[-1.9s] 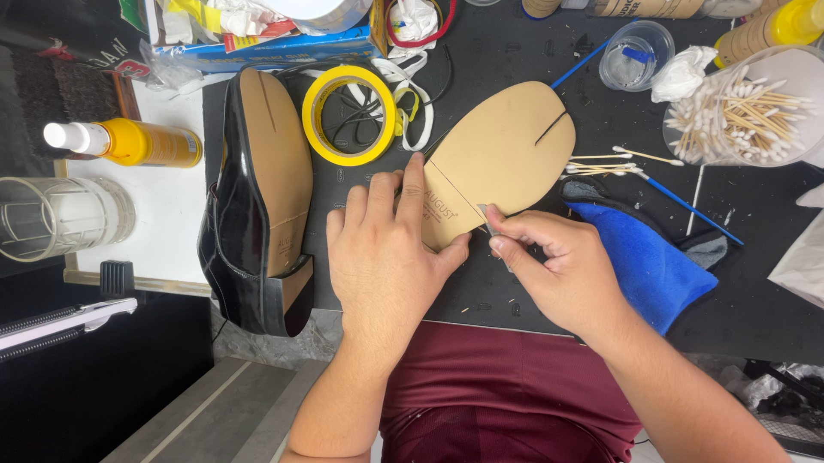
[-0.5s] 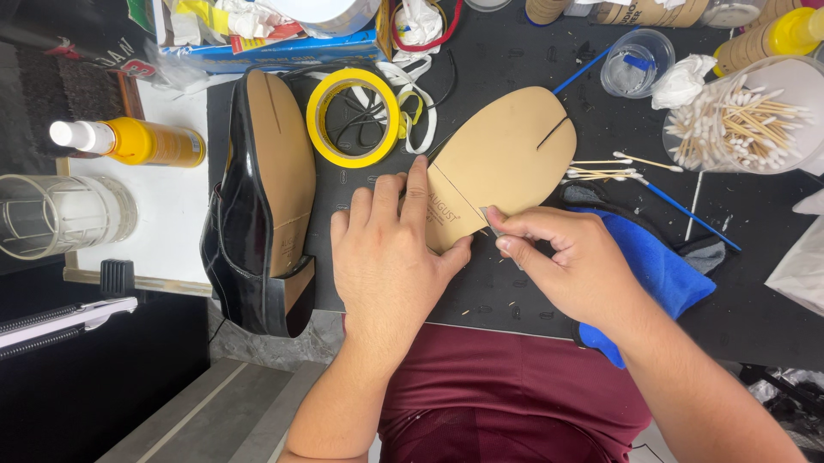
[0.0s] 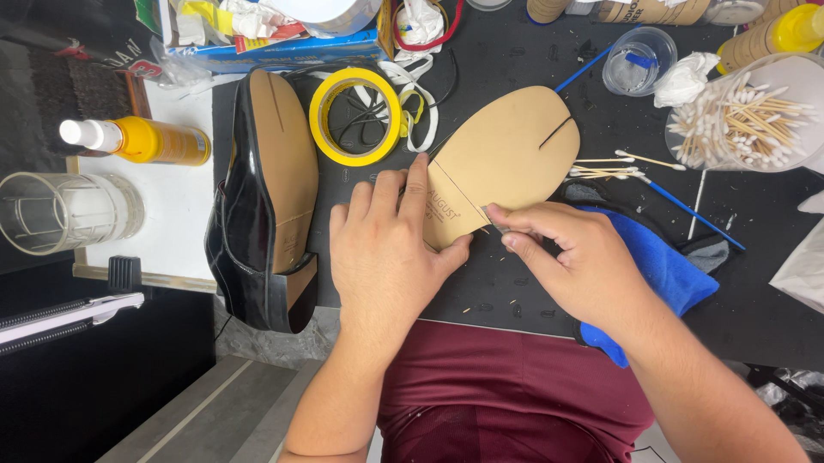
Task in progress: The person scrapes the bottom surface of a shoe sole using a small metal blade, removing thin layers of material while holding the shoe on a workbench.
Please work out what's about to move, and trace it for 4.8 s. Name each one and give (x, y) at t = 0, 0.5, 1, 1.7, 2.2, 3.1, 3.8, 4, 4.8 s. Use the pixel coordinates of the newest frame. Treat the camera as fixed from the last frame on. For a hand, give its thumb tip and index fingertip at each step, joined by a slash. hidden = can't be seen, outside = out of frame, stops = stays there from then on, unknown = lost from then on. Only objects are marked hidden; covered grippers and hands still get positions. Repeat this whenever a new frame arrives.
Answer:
black shoe with tan sole: (476, 177) (478, 217) (477, 211) (494, 210) (500, 209) (487, 210) (479, 200) (476, 197) (466, 206)
small metal blade: (491, 217) (570, 199) (574, 189) (551, 203) (541, 222) (503, 237) (498, 228) (510, 218) (466, 180)
left hand: (460, 245)/(418, 156) (438, 255)/(460, 175) (469, 255)/(457, 244) (480, 242)/(472, 229) (487, 231)/(476, 218) (459, 266)/(436, 253) (468, 256)/(445, 155) (463, 262)/(434, 164) (463, 258)/(427, 170)
right hand: (506, 240)/(491, 210) (576, 218)/(580, 205) (579, 207)/(590, 197) (563, 214)/(572, 207) (552, 225)/(559, 218) (523, 251)/(520, 235) (522, 247)/(515, 229) (529, 227)/(530, 213) (478, 194)/(469, 169)

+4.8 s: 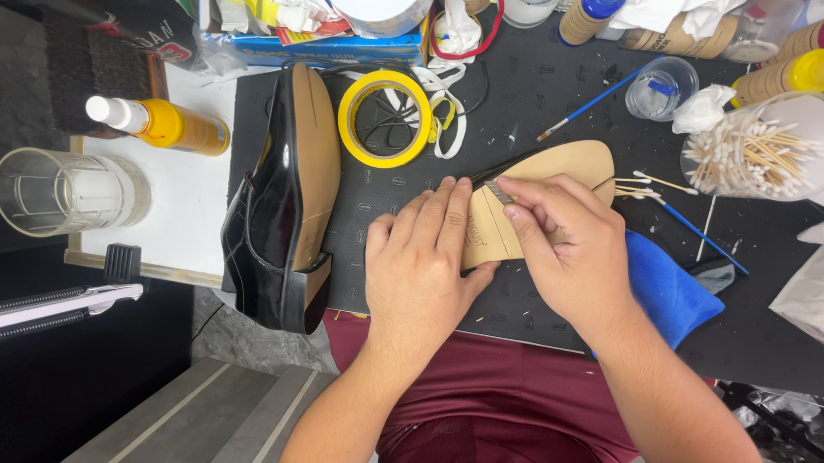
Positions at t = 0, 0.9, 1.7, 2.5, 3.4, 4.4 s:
right hand: (511, 207)/(505, 182) (511, 214)/(506, 185) (509, 213)/(504, 184) (505, 214)/(500, 195) (514, 219)/(503, 199) (518, 217)/(508, 185)

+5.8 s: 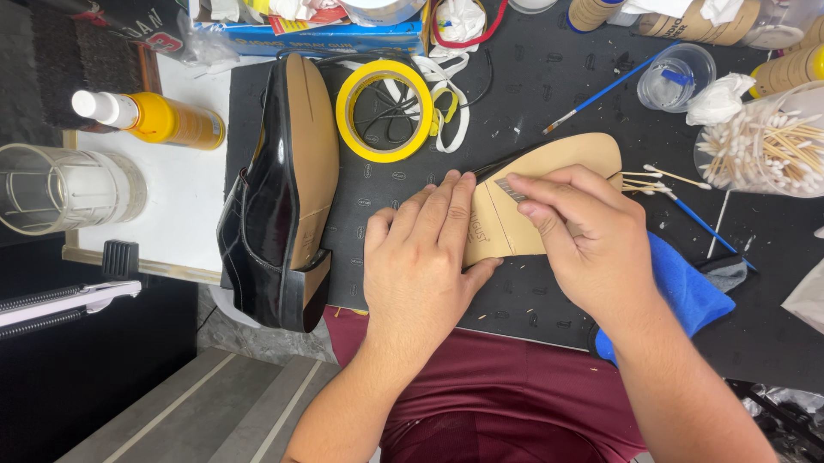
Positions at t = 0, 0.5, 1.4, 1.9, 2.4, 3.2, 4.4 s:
small metal blade: (511, 192) (502, 185) (494, 184) stops
right hand: (526, 206)/(513, 177) (515, 203)/(507, 175) (511, 203)/(499, 185) (509, 208)/(499, 187) stops

